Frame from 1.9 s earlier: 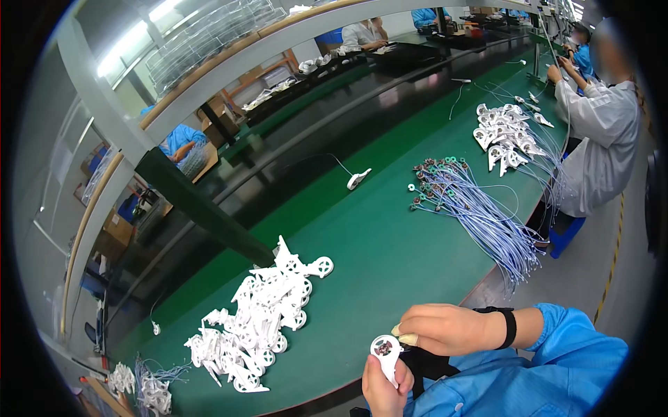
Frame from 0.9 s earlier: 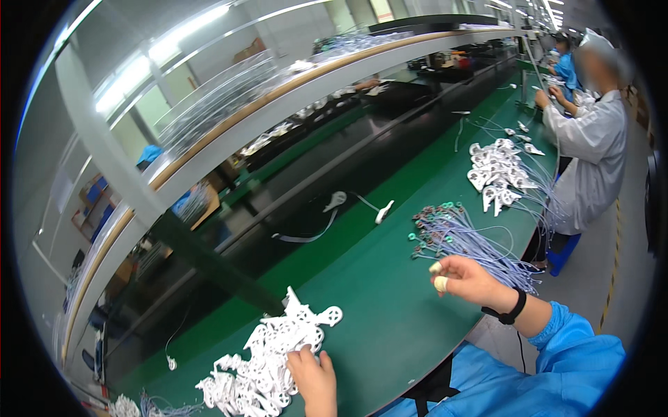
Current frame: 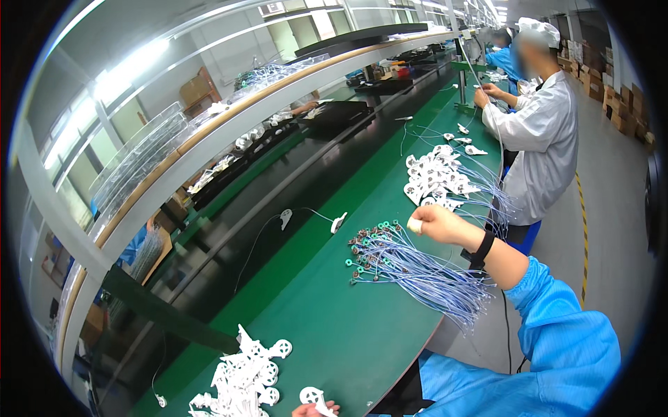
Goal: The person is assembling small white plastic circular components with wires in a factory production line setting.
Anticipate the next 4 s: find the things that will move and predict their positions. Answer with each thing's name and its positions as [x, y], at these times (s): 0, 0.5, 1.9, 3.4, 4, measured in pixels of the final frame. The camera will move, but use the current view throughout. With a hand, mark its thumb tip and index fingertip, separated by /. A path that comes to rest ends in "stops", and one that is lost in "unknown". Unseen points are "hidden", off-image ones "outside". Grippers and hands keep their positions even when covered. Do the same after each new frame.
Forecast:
white plastic circular housing: [313, 398] [323, 396] [383, 403] outside [378, 408]
blue wire with small ring board: [409, 231] [440, 189] [391, 343] [371, 408] [389, 403]
left hand: [314, 409]/[313, 405] [330, 403]/[317, 399] [396, 404]/[386, 394] outside [371, 416]/[372, 398]
right hand: [411, 227]/[411, 228] [439, 173]/[433, 169] [379, 317]/[363, 306] [380, 375]/[366, 365] [397, 410]/[386, 400]

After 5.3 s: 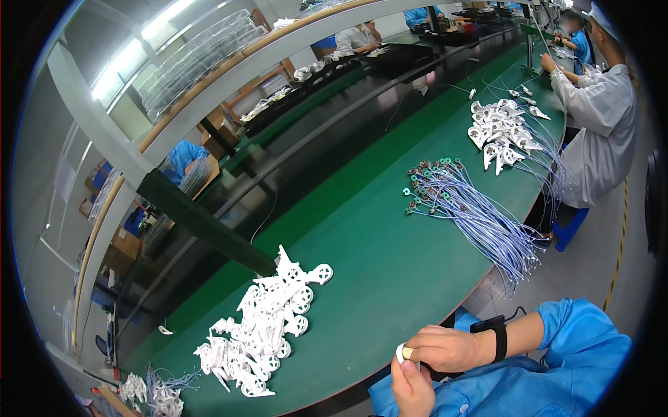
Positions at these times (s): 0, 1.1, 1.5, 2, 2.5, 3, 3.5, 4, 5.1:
white plastic circular housing: [403, 354] [392, 356] [384, 346] [331, 331] [392, 112] stops
white plastic circular housing: [322, 274] [322, 274] [322, 274] [322, 274] [322, 274] [346, 271] [377, 332] [382, 331] [419, 332]
blue wire with small ring board: hidden hidden hidden hidden hidden hidden [452, 221] [446, 212] [517, 175]
left hand: [404, 363]/[403, 347] [375, 361]/[403, 359] [376, 354]/[387, 343] [343, 350]/[363, 342] [329, 297]/[320, 286] [343, 272]/[337, 267] [391, 334]/[365, 323] [400, 333]/[372, 318] [436, 335]/[420, 323]
right hand: [419, 359]/[409, 355] [412, 358]/[395, 349] [405, 358]/[392, 347] [374, 330]/[354, 314] [452, 225]/[446, 216] [491, 204]/[490, 203] [442, 224]/[443, 215] [437, 207]/[442, 210] [529, 151]/[527, 156]

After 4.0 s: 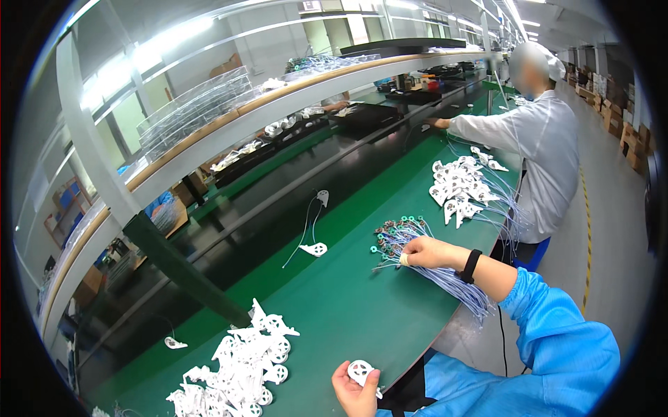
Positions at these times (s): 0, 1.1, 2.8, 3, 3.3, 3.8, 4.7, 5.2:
white plastic circular housing: [361, 373] [399, 370] outside outside outside [379, 405] [379, 390] [376, 390]
blue wire with small ring board: [411, 265] [476, 227] [396, 399] [387, 396] [395, 392] [394, 397] hidden hidden
left hand: [378, 374]/[350, 363] [413, 372]/[396, 364] outside outside outside [367, 412]/[376, 397] [380, 402]/[374, 388] [381, 401]/[376, 388]
right hand: [404, 261]/[408, 263] [486, 206]/[485, 210] [405, 361]/[392, 360] [397, 358]/[384, 352] [406, 362]/[394, 352] [411, 392]/[399, 373] [393, 398]/[386, 393] [392, 397]/[384, 394]

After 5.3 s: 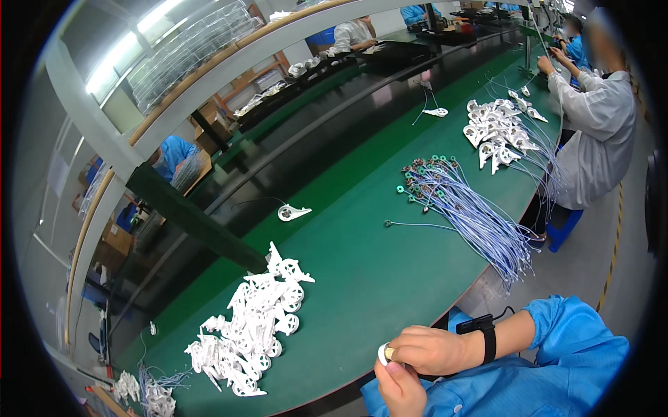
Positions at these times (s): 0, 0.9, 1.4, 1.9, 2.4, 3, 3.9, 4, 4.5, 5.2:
white plastic circular housing: [385, 354] [375, 359] [348, 368] [288, 212] [328, 137] stops
white plastic circular housing: hidden hidden hidden hidden [266, 299] [348, 323] [356, 325] [357, 323] [355, 324] [347, 326]
blue wire with small ring board: hidden hidden hidden hidden hidden hidden [441, 185] [441, 182] [443, 176] [495, 115]
left hand: [392, 363]/[389, 347] [363, 360]/[394, 359] [359, 359]/[381, 357] [284, 343]/[289, 341] [277, 305]/[276, 308] [352, 336]/[349, 332] [367, 336]/[356, 336] [367, 336]/[356, 335] [367, 336]/[356, 335] [356, 336]/[335, 327]
right hand: [403, 363]/[394, 358] [396, 360]/[383, 351] [383, 362]/[369, 356] [341, 222]/[337, 210] [470, 249]/[465, 247] [443, 218]/[445, 214] [441, 182]/[440, 181] [442, 180]/[443, 180] [443, 171]/[442, 170] [490, 97]/[490, 101]

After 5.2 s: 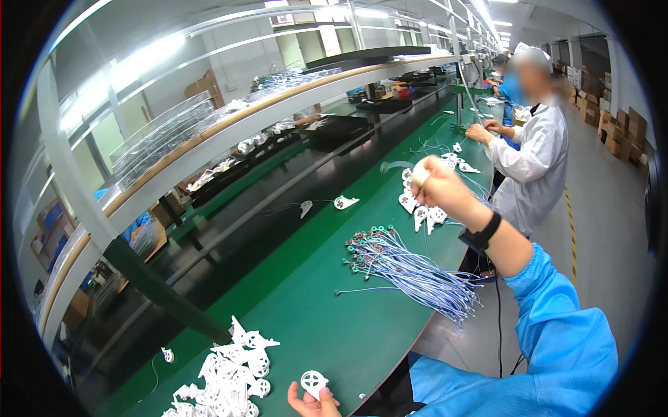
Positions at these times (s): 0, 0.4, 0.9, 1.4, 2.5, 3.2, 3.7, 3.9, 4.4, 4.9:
white plastic circular housing: [314, 384] [361, 387] [332, 416] outside [354, 405] [355, 392] [355, 393] [352, 392] [343, 395] [330, 392]
blue wire with small ring board: [420, 188] [437, 229] [398, 341] [408, 344] [376, 405] [367, 395] hidden hidden hidden hidden
left hand: [325, 391]/[303, 386] [371, 388]/[359, 382] [358, 412]/[344, 406] [346, 415]/[336, 409] outside/[360, 404] [363, 407]/[363, 392] [366, 408]/[361, 398] [364, 407]/[358, 397] [337, 414]/[365, 407] [334, 410]/[364, 408]
right hand: [414, 173]/[415, 176] [469, 174]/[467, 180] [437, 279]/[423, 275] [446, 298]/[435, 290] [389, 403]/[376, 391] [379, 399]/[369, 391] [376, 406]/[367, 401] [373, 406]/[365, 402] [376, 406]/[354, 400] [366, 401]/[351, 399]

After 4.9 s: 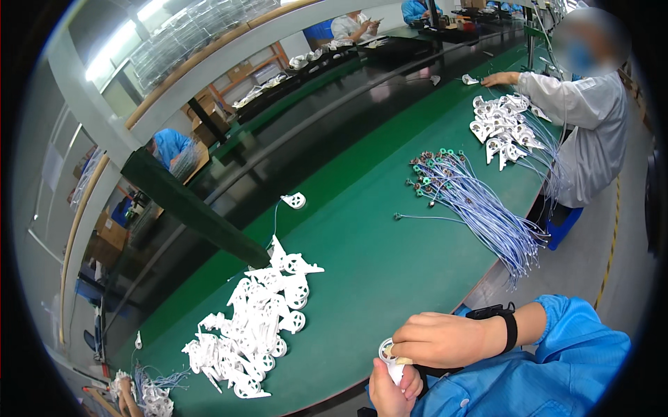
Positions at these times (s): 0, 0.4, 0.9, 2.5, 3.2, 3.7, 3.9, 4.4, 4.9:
white plastic circular housing: [391, 355] [362, 364] [332, 366] [412, 76] [412, 76] [412, 76] [412, 76] [412, 76] hidden
white plastic circular housing: hidden hidden hidden hidden [381, 258] [394, 257] [396, 250] [398, 336] [384, 368]
blue wire with small ring board: hidden hidden hidden hidden [466, 182] [480, 159] [508, 122] [503, 218] [459, 284]
bunch of white plastic housings: [274, 288] [274, 288] [274, 288] [331, 272] [320, 281] stops
left hand: [371, 360]/[403, 363] [373, 356]/[397, 357] [354, 358]/[368, 348] [353, 267]/[345, 251] [395, 283]/[384, 274] [400, 265]/[379, 258] [402, 255]/[384, 250] [407, 345]/[403, 328] [394, 381]/[387, 363]
right hand: [411, 357]/[395, 353] [397, 357]/[383, 348] [364, 350]/[351, 331] [490, 194]/[488, 193] [470, 183]/[467, 181] [476, 149]/[476, 149] [513, 107]/[512, 110] [519, 186]/[507, 182] [479, 255]/[467, 249]

